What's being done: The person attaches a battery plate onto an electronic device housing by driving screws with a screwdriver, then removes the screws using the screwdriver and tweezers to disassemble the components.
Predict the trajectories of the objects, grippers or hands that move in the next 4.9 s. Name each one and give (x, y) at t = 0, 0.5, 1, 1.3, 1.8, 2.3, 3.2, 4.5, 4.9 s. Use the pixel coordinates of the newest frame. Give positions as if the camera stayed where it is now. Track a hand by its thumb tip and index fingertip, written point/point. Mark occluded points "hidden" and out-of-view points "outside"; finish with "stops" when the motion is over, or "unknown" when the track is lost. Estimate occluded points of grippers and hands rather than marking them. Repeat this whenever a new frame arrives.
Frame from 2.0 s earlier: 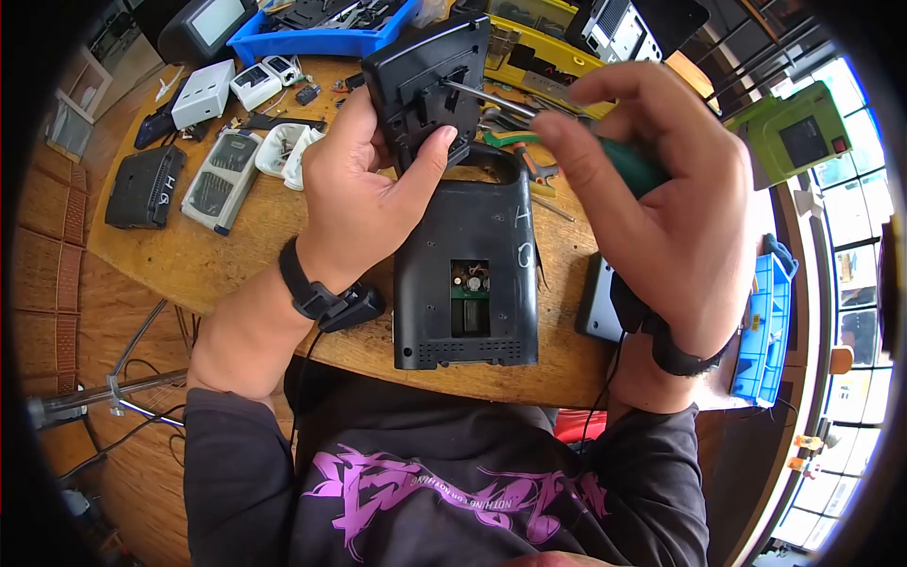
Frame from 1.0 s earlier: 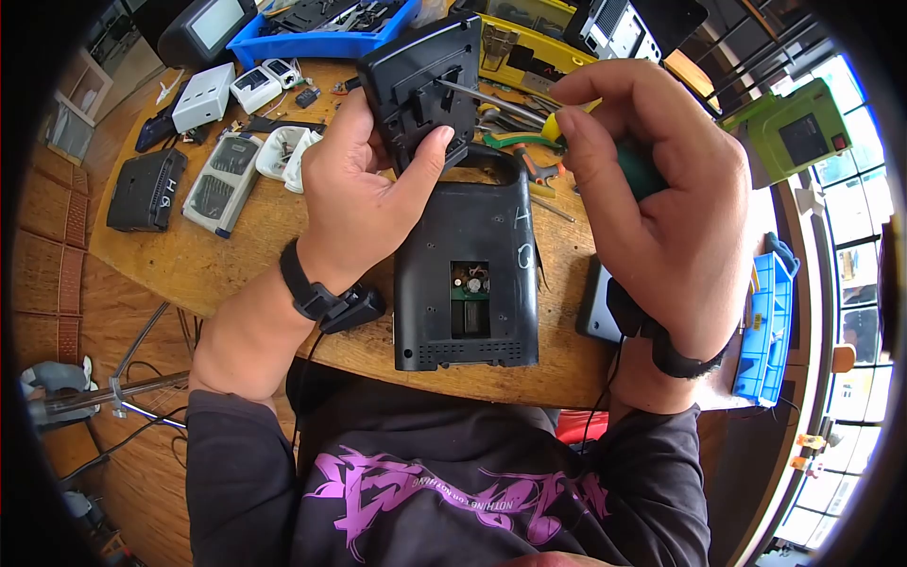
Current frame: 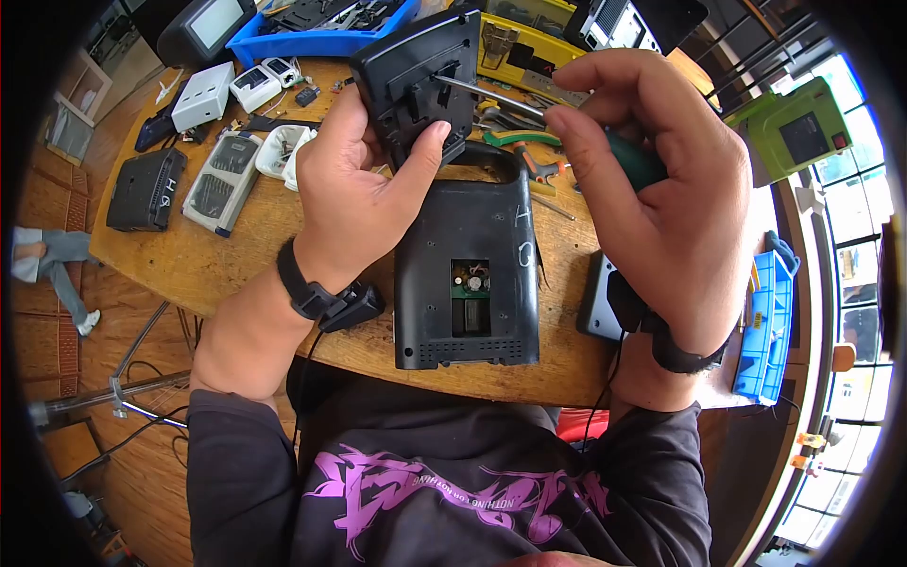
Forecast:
black battery plate: (418, 85) (423, 88) (421, 84) (422, 86) (422, 87) (423, 87) (439, 97) (464, 115) (484, 142)
green and yellow screwdriver: (558, 122) (559, 128) (558, 127) (558, 131) (561, 128) (559, 125) (573, 144) (575, 175) (593, 197)
left hand: (441, 134)/(419, 73) (442, 131)/(424, 81) (441, 130)/(421, 83) (444, 131)/(423, 82) (444, 133)/(425, 82) (442, 131)/(424, 81) (445, 134)/(431, 89) (451, 144)/(438, 109) (441, 152)/(472, 119)
right hand: (575, 118)/(577, 85) (580, 123)/(583, 97) (562, 146)/(574, 94) (581, 124)/(580, 97) (558, 147)/(563, 82) (574, 128)/(579, 93) (582, 156)/(581, 108) (588, 188)/(585, 148) (609, 204)/(605, 164)

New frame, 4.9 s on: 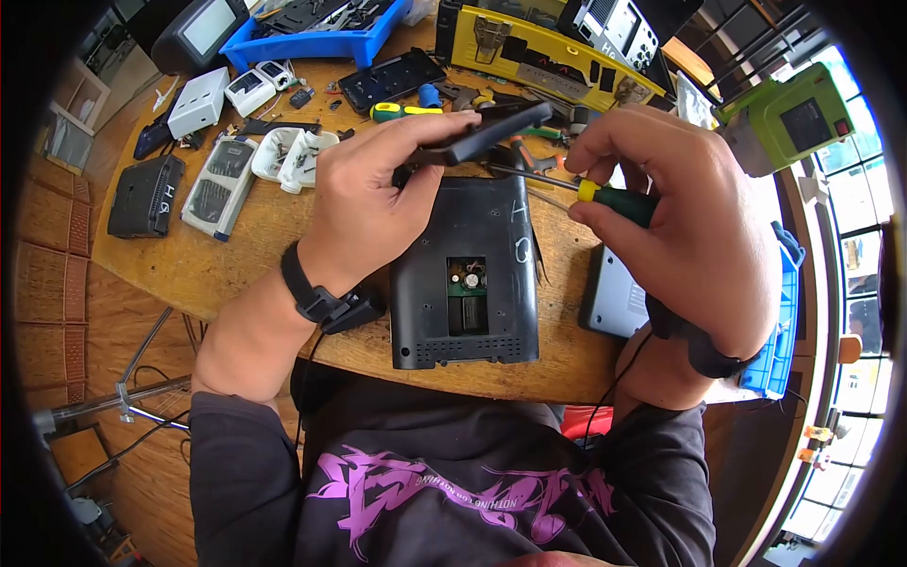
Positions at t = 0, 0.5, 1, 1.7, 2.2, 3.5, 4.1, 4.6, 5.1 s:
black battery plate: (475, 137) (483, 145) (478, 145) (472, 116) (466, 109) (445, 100) (437, 93) (428, 87) (439, 97)
green and yellow screwdriver: (587, 190) (600, 194) (593, 179) (596, 174) (599, 165) (585, 155) (582, 160) (580, 135) (574, 136)
left hand: (432, 149)/(461, 114) (442, 156)/(478, 122) (436, 153)/(480, 125) (442, 151)/(457, 109) (449, 142)/(444, 97) (460, 142)/(442, 76) (457, 152)/(429, 83) (459, 146)/(422, 77) (466, 149)/(435, 77)
right hand: (605, 197)/(598, 155) (619, 205)/(615, 157) (612, 200)/(614, 153) (617, 190)/(619, 143) (616, 178)/(623, 141) (596, 163)/(611, 144) (594, 167)/(613, 159) (588, 157)/(612, 151) (604, 151)/(609, 138)

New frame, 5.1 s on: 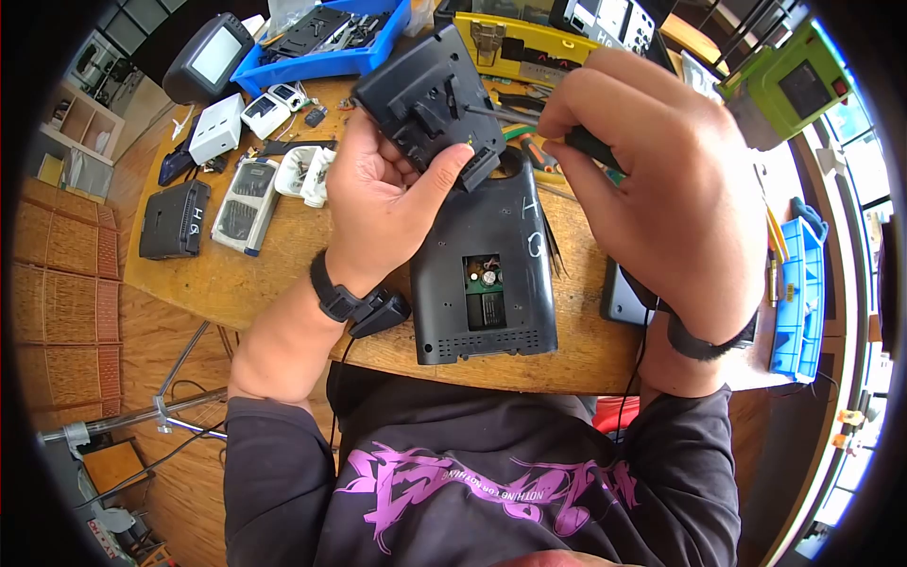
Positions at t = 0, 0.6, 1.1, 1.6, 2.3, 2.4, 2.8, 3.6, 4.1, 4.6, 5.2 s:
black battery plate: (434, 108) (426, 97) (467, 135) (419, 117) (344, 77) (321, 81) (329, 133) (353, 116) (367, 130) (358, 135) (358, 135)
green and yellow screwdriver: (556, 130) (514, 142) (582, 172) (591, 174) (585, 177) (579, 181) (573, 186) (576, 187) (579, 190) (559, 197) (611, 206)
left hand: (465, 154)/(428, 90) (441, 127)/(414, 79) (460, 146)/(453, 100) (414, 106)/(410, 83) (349, 73)/(341, 54) (322, 82)/(320, 66) (334, 126)/(327, 112) (364, 115)/(329, 85) (370, 140)/(350, 104) (474, 295)/(424, 199) (444, 256)/(473, 241)
right hand: (589, 141)/(587, 128) (541, 167)/(527, 129) (581, 186)/(593, 160) (577, 181)/(588, 167) (566, 186)/(580, 173) (562, 191)/(574, 177) (558, 198)/(569, 178) (560, 197)/(573, 181) (565, 200)/(570, 190) (549, 202)/(555, 206) (603, 202)/(569, 226)

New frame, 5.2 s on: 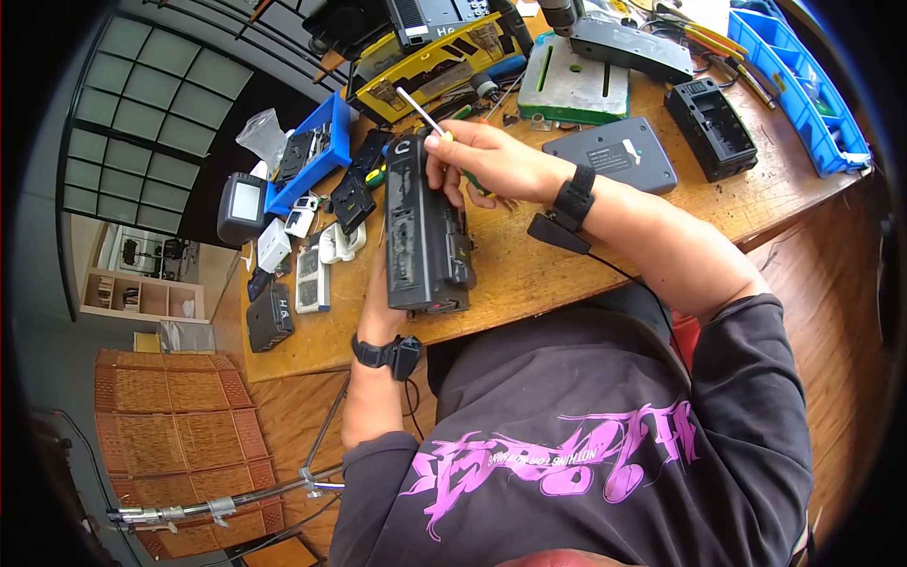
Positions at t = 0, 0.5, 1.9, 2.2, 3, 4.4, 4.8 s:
green and yellow screwdriver: (446, 137) (450, 135) (436, 145) (392, 157) (395, 191) (395, 196) (384, 208)
black device housing marked HQ: (422, 224) (411, 233) (456, 245) stops
left hand: (402, 237)/(425, 219) (396, 241)/(395, 206) (408, 159)/(410, 136) (417, 179)/(423, 169) (442, 194)/(443, 189) (440, 195)/(445, 190) (442, 197)/(445, 196)
right hand: (428, 142)/(439, 169) (430, 142)/(433, 165) (449, 150)/(441, 119) (376, 132)/(385, 109) (360, 174)/(385, 128) (369, 177)/(375, 148) (338, 207)/(338, 175)

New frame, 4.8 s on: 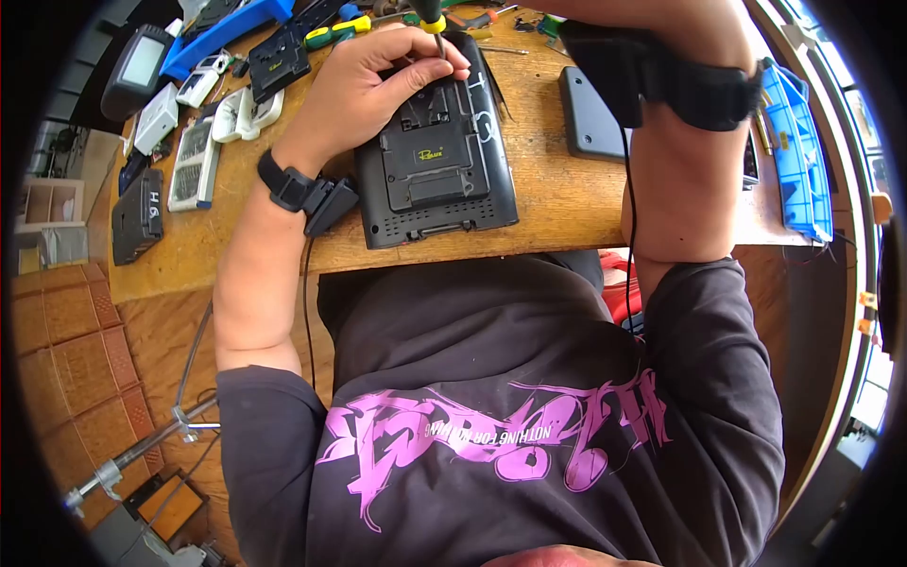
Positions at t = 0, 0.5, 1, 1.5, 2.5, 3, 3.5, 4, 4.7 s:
green and yellow screwdriver: (434, 24) (430, 22) (413, 21) (415, 20) (416, 15) outside (451, 8) outside outside
left hand: (444, 70)/(446, 71) (444, 69)/(444, 69) (446, 71)/(446, 66) (449, 73)/(450, 67) (441, 69)/(449, 67) (451, 65)/(438, 66) (454, 66)/(436, 65) (437, 38)/(460, 31) (455, 39)/(454, 30)

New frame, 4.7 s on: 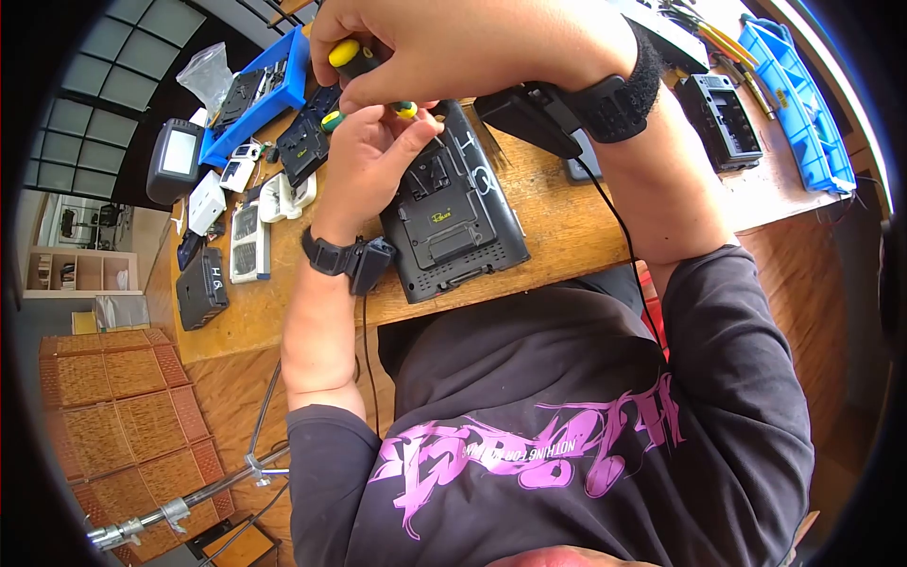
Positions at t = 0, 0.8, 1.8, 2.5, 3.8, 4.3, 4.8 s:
left hand: (430, 117)/(430, 107) (431, 128)/(427, 111) (437, 134)/(433, 122) (443, 138)/(439, 129) (451, 141)/(443, 136) stops
right hand: (387, 94)/(361, 66) (412, 75)/(385, 66) (411, 85)/(400, 66) (422, 79)/(409, 61) (394, 108)/(391, 60) (407, 101)/(414, 69) (405, 101)/(411, 67)

